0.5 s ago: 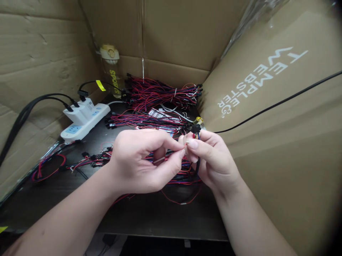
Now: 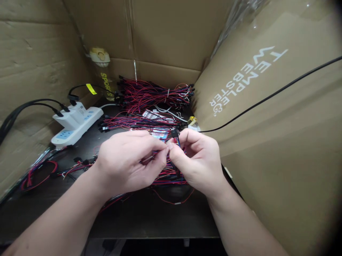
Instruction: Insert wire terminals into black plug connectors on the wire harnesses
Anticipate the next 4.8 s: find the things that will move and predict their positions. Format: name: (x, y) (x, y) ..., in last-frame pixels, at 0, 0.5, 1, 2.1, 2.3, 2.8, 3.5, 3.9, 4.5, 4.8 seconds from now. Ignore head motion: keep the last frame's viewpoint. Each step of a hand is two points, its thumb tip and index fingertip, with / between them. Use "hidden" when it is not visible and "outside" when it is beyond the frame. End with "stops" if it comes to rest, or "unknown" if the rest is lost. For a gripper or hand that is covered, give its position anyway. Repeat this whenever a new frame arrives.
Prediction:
wire harness with black plug connector: (175, 136) (176, 136) (176, 137) (170, 139) (170, 139) (170, 139) (174, 139) (174, 138) (181, 139) (183, 142)
left hand: (165, 149)/(162, 157) (163, 144)/(166, 149) (163, 148)/(163, 153) (161, 142)/(161, 148) (160, 142)/(160, 149) (158, 142)/(157, 150) (161, 143)/(160, 152) (159, 142)/(160, 148) (162, 143)/(171, 145) (162, 143)/(174, 145)
right hand: (165, 145)/(173, 152) (169, 144)/(181, 155) (169, 144)/(179, 154) (167, 146)/(174, 157) (167, 145)/(174, 157) (167, 146)/(174, 158) (169, 147)/(177, 159) (169, 147)/(173, 153) (169, 143)/(172, 163) (170, 146)/(175, 166)

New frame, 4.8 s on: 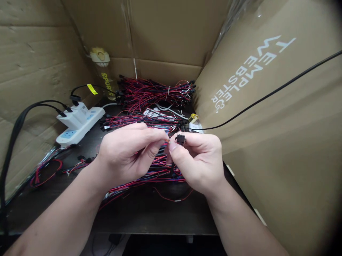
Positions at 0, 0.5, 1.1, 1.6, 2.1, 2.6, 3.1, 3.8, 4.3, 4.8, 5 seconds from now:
wire harness with black plug connector: (180, 140) (188, 142) (180, 147) (172, 153) (175, 140) (175, 141) (173, 140) (174, 140) (170, 144) stops
left hand: (159, 142)/(171, 144) (162, 145)/(176, 148) (162, 145)/(160, 153) (163, 145)/(146, 157) (164, 142)/(154, 155) (162, 150)/(159, 157) (158, 146)/(153, 154) (160, 147)/(155, 156) (156, 150)/(155, 160) (153, 145)/(154, 150) (153, 146)/(154, 150)
right hand: (167, 144)/(172, 165) (172, 143)/(168, 167) (168, 147)/(168, 160) (163, 152)/(163, 157) (165, 146)/(167, 153) (168, 146)/(173, 157) (165, 147)/(171, 160) (166, 146)/(171, 160) (165, 149)/(172, 160) (161, 150)/(172, 163) (161, 149)/(170, 163)

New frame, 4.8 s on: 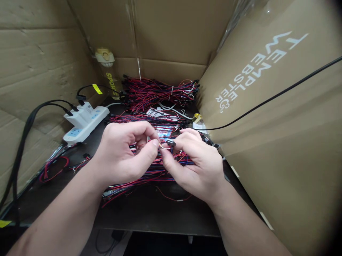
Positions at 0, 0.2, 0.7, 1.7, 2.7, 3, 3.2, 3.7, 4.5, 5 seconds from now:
wire harness with black plug connector: (170, 144) (171, 144) (169, 147) (167, 149) (173, 146) (174, 144) (180, 144) (187, 145) (191, 144) (196, 151)
left hand: (155, 144)/(157, 148) (156, 145)/(157, 149) (155, 144)/(156, 150) (155, 146)/(153, 154) (160, 145)/(159, 150) (162, 144)/(160, 150) (157, 142)/(163, 148) (152, 152)/(158, 137) (166, 155)/(154, 164) (161, 155)/(161, 160)
right hand: (164, 149)/(174, 162) (164, 148)/(173, 162) (163, 149)/(164, 159) (163, 151)/(167, 161) (165, 149)/(169, 160) (166, 149)/(168, 156) (168, 150)/(170, 156) (170, 153)/(174, 159) (174, 155)/(179, 159) (177, 157)/(180, 160)

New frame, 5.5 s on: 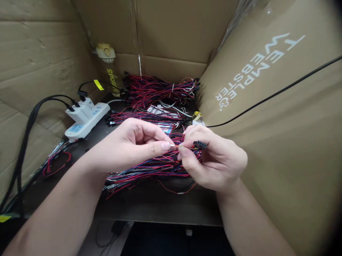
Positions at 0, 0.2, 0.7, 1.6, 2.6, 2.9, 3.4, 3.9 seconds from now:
wire harness with black plug connector: (199, 145) (199, 145) (198, 147) (191, 140) (194, 148) (198, 146) (214, 136) hidden
left hand: (173, 147)/(174, 153) (173, 147)/(170, 155) (175, 148)/(165, 157) (175, 145)/(172, 150) (172, 136)/(178, 131) (173, 138)/(180, 130) (171, 142)/(178, 119) (135, 107)/(137, 125)
right hand: (179, 151)/(182, 154) (178, 151)/(183, 154) (179, 151)/(182, 154) (175, 148)/(175, 147) (170, 149)/(170, 143) (170, 144)/(167, 146) (185, 124)/(181, 131) unknown

